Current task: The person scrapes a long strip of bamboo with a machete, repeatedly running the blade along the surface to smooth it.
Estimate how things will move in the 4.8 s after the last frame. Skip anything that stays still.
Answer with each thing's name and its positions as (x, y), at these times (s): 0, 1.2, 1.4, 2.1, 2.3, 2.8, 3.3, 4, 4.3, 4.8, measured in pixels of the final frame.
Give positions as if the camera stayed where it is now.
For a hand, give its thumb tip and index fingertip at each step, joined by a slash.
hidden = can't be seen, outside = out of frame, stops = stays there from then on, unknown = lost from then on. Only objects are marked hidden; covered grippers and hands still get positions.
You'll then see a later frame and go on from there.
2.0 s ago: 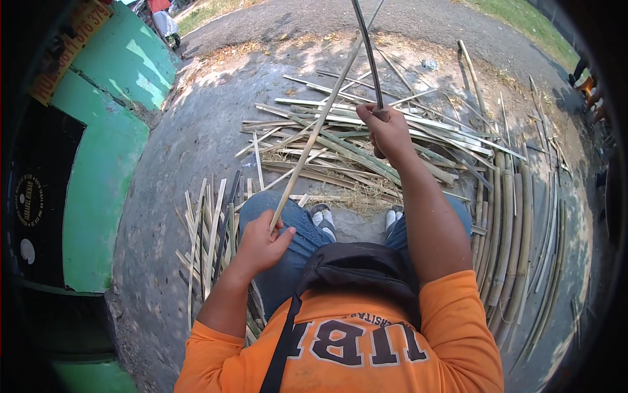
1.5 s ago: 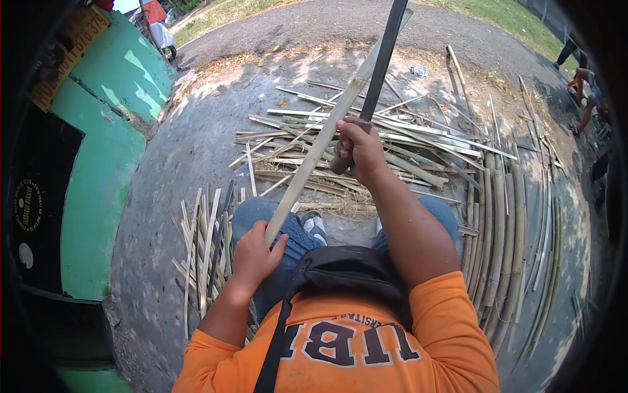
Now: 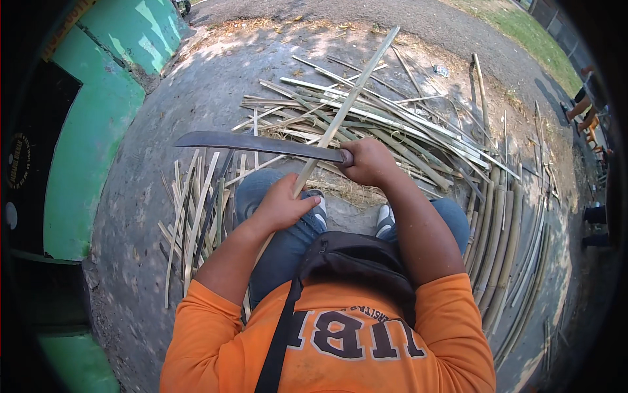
machete with wooden handle: (270, 145) (277, 136) (259, 151) (283, 127) (259, 157) (261, 164) (266, 155) (287, 114) (277, 137) (287, 116)
long thin bamboo strip: (325, 140) (318, 140) (314, 141) (316, 146) (312, 147) (314, 150) (316, 145) (317, 146) (316, 152) (318, 147)
left hand: (319, 198)/(306, 185) (301, 203)/(304, 188) stops
right hand: (343, 161)/(346, 158) (349, 154)/(352, 154) (338, 161)/(341, 160) (352, 150)/(354, 151) (342, 160)/(344, 160) (340, 160)/(344, 161) (344, 156)/(346, 157) (354, 143)/(356, 147) (350, 147)/(352, 151) (354, 143)/(356, 146)

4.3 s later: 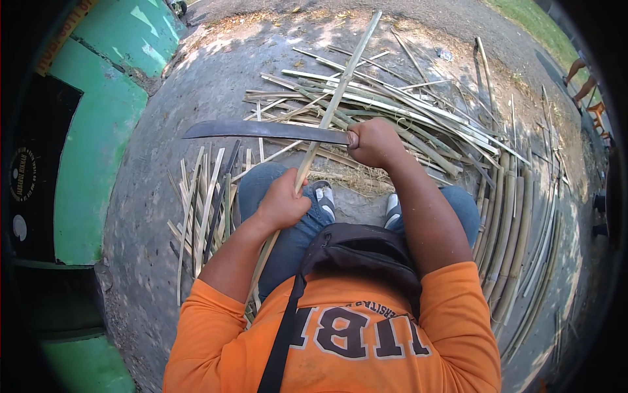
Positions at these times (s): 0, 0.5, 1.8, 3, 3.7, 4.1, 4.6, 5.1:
machete with wooden handle: (277, 130) (286, 108) (271, 124) (274, 115) (262, 159) (258, 167) (266, 147) (256, 143)
long thin bamboo strip: (317, 142) (319, 137) (323, 124) (315, 134) (315, 140) (314, 140) (313, 136) (312, 132)
right hand: (352, 135)/(355, 139) (356, 131)/(358, 134) (349, 139)/(350, 137) (350, 137)/(354, 136) (342, 154)/(345, 153) (338, 159)/(340, 156) (344, 147)/(347, 148) (337, 150)/(340, 150)

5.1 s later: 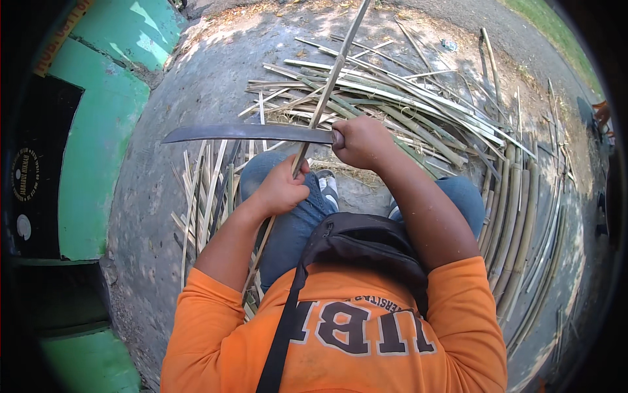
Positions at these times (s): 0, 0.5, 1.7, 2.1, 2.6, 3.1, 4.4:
machete with wooden handle: (258, 132) (254, 142) (277, 95) (270, 144) (269, 143) (264, 166) (260, 145)
long thin bamboo strip: (315, 120) (312, 128) (295, 104) (286, 131) (282, 131) (304, 148) (302, 136)
left hand: (305, 188)/(307, 172) (305, 189)/(307, 172) (286, 185)/(278, 178) (265, 230)/(260, 228) (257, 251)/(254, 253) (262, 240)/(257, 253) (264, 238)/(261, 253)
right hand: (340, 138)/(343, 138) (340, 136)/(344, 137) (364, 122)/(365, 121) (346, 146)/(351, 144) (345, 148)/(348, 147) (338, 157)/(341, 155) (338, 139)/(343, 139)

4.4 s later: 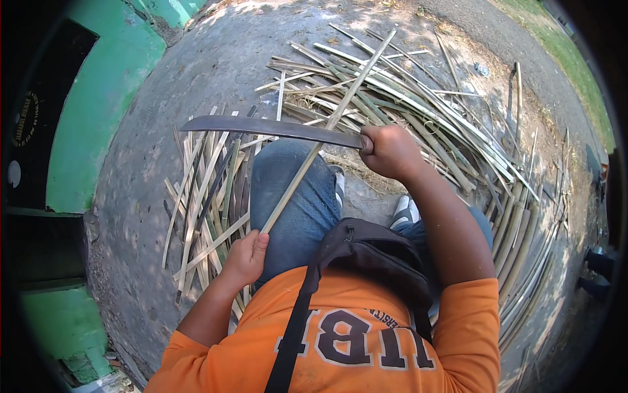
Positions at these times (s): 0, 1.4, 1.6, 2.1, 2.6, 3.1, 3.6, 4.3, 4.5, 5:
machete with wooden handle: (281, 129) (291, 114) (272, 159) (276, 144) (282, 135) (281, 133) (284, 128) (312, 80) (278, 139) (288, 107)
right hand: (367, 141)/(371, 142) (374, 132)/(377, 135) (353, 148)/(358, 147) (362, 144)/(367, 145) (366, 141)/(369, 142) (366, 136)/(370, 139) (368, 136)/(370, 138) (384, 121)/(387, 123) (365, 143)/(367, 142) (371, 130)/(373, 130)

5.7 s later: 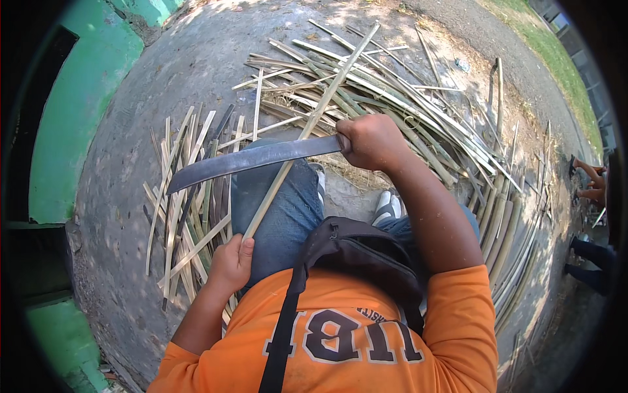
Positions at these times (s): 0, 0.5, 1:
machete with wooden handle: (265, 155) (262, 145) (264, 125)

